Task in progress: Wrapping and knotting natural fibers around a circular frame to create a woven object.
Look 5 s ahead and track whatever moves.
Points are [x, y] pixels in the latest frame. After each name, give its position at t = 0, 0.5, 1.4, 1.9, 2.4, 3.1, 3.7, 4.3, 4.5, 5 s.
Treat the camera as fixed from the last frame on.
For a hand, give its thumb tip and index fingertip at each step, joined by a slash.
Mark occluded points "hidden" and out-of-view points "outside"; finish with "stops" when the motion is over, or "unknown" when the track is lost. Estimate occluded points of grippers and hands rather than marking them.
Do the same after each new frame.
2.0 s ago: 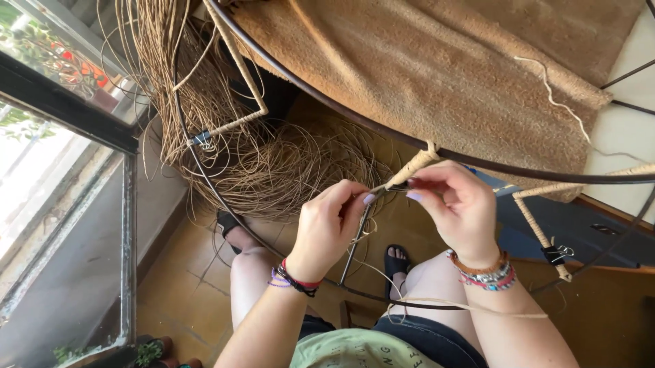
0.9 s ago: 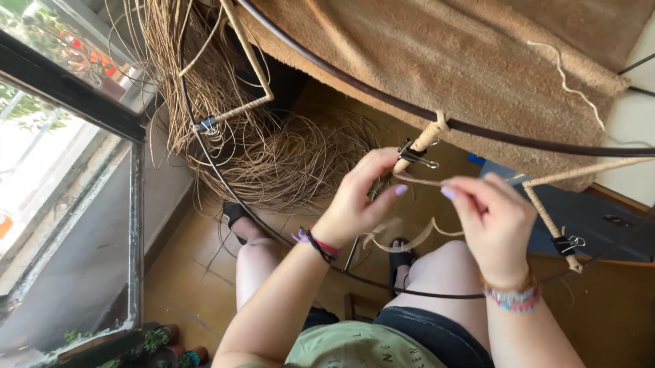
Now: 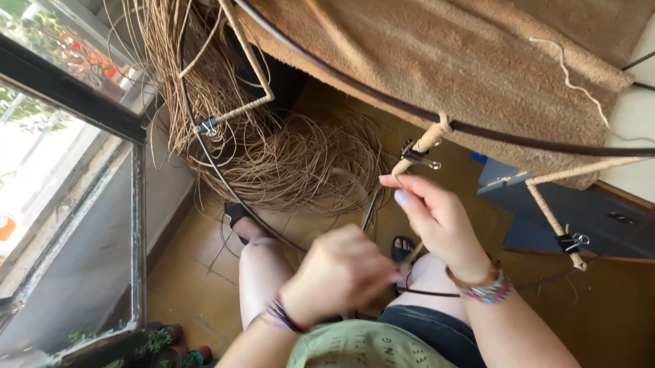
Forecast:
beige fiber strand: [412, 254] [402, 219] [378, 218] [351, 204] [368, 208] [383, 231] [381, 193] [387, 225] [415, 225] [383, 189]
left hand: [399, 275]/[384, 275] [364, 224]/[346, 232] [411, 273]/[406, 267] [328, 199]/[330, 153] [324, 188]/[315, 192] [371, 196]/[369, 194] [382, 221]/[355, 221] [372, 186]/[365, 187] [402, 236]/[382, 227] [396, 196]/[392, 152]
right hand: [401, 196]/[383, 181] [415, 185]/[401, 181] [404, 208]/[381, 181] [403, 190]/[391, 185] [401, 187]/[390, 185] [400, 186]/[388, 181] [399, 185]/[386, 184] [401, 186]/[390, 184] [400, 184]/[386, 184] [420, 188]/[406, 183]

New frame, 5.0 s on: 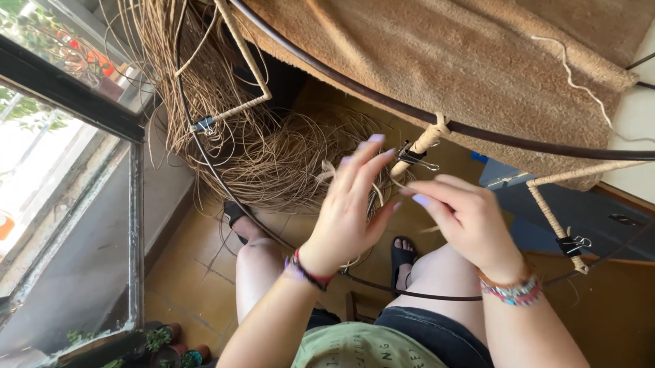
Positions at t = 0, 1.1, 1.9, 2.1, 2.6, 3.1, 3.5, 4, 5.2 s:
beige fiber strand: [381, 192] [367, 208] [368, 186] [368, 191] [390, 219] [386, 222] [387, 231] [401, 204] [373, 208]
left hand: [394, 200]/[390, 155] [422, 279]/[417, 269] [293, 170]/[272, 149] [353, 201]/[346, 193] [369, 198]/[385, 181] [375, 199]/[370, 194] [371, 221]/[363, 223] [399, 186]/[404, 147] [406, 310]/[399, 303]
right hand: [418, 192]/[404, 186] [404, 206]/[384, 181] [412, 189]/[397, 184] [407, 188]/[393, 182] [405, 185]/[392, 179] [404, 185]/[391, 179] [404, 188]/[392, 182] [431, 165]/[425, 161] [398, 199]/[377, 182]

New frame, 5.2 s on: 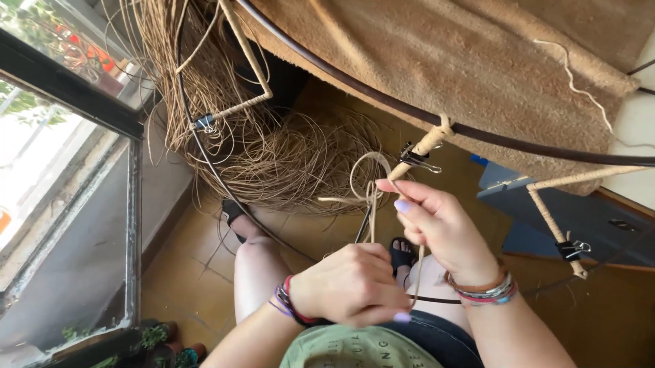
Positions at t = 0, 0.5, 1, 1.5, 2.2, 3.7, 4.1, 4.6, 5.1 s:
beige fiber strand: [372, 210] [363, 186] [374, 193] [363, 218] [369, 209] [373, 213] [379, 195] [374, 206] [372, 215]
left hand: [406, 313]/[398, 305] [303, 205]/[279, 153] [370, 194]/[370, 179] [383, 184]/[376, 180] [400, 288]/[407, 287] [387, 184]/[389, 158] [386, 212]/[368, 216] [432, 311]/[428, 277] [400, 276]/[400, 273]
right hand: [398, 201]/[377, 183] [400, 190]/[389, 188] [408, 189]/[397, 187] [374, 152]/[372, 145] [396, 189]/[385, 189] [423, 156]/[418, 153] [394, 166]/[392, 165] [393, 193]/[375, 194] [393, 191]/[378, 197]

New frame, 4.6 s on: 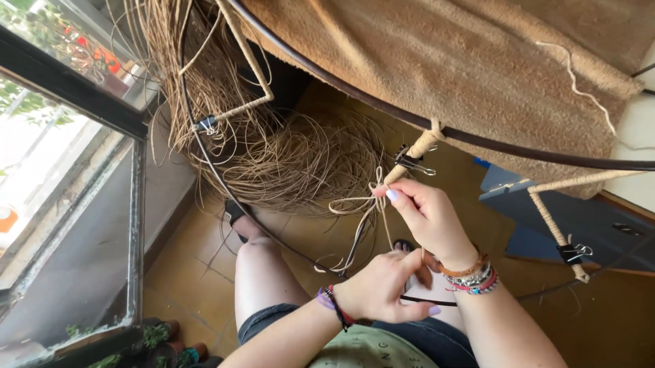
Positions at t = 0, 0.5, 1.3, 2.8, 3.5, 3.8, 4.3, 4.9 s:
black binder clip: [408, 159] [408, 159] [408, 159] [408, 159] [408, 159] [408, 159] [409, 157] [425, 174]
beige fiber strand: [374, 206] [371, 215] [376, 195] [370, 204] [371, 212] [365, 215] [361, 227] [362, 223]
left hand: [430, 313]/[427, 279] [399, 276]/[399, 274] [383, 199]/[370, 199] [408, 255]/[401, 231] [388, 186]/[384, 177] [388, 188]/[371, 185] [385, 188]/[368, 193] [385, 187]/[370, 191]
right hand: [392, 193]/[375, 194] [392, 191]/[377, 197] [380, 161]/[384, 149] [393, 206]/[385, 194] [377, 155]/[378, 159] [409, 154]/[397, 134] [423, 168]/[436, 147] [437, 180]/[443, 166]

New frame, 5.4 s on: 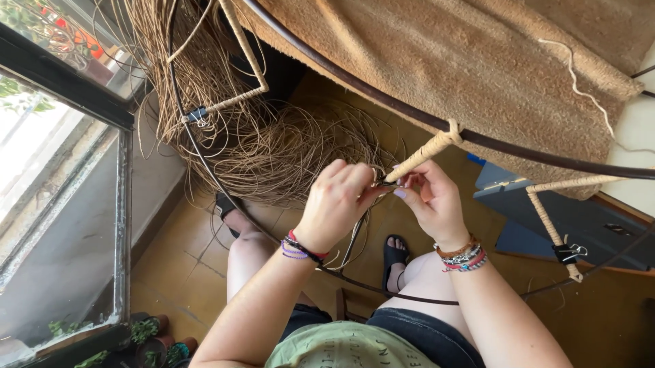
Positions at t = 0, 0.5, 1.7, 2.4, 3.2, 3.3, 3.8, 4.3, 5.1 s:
beige fiber strand: [362, 223] [366, 198] [397, 235] [409, 200] [373, 261] [391, 205] [411, 204] [347, 185] [383, 213]
left hand: [383, 188]/[366, 182] [363, 228]/[346, 213] [355, 247]/[357, 248] [348, 233]/[340, 223] [373, 228]/[382, 189] [369, 240]/[376, 194] [216, 151]/[222, 142] [322, 228]/[288, 166] [337, 130]/[365, 142]
right hand: [393, 187]/[399, 169] [398, 228]/[397, 213] [451, 206]/[445, 237] [465, 206]/[459, 210] [370, 235]/[364, 244] [400, 229]/[383, 242] [465, 206]/[451, 217] [417, 146]/[421, 156] [369, 145]/[359, 134]

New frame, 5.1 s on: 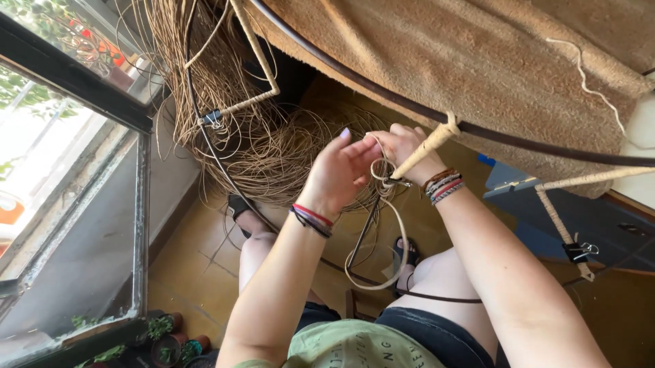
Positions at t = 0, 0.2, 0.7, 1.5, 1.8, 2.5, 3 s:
beige fiber strand: [394, 212] [394, 220] [402, 217] [421, 184] [375, 210] [382, 221] [414, 192]
left hand: [348, 131]/[375, 142] [330, 137]/[348, 150] [382, 237]/[379, 263] [304, 174]/[309, 191] [334, 167]/[351, 201] [379, 240]/[384, 253] [290, 187]/[311, 174]
right hand: [379, 146]/[370, 135] [386, 152]/[373, 132] [426, 240]/[407, 244] [450, 179]/[446, 180] [402, 149]/[396, 149] [429, 223]/[423, 232] [460, 205]/[448, 209]

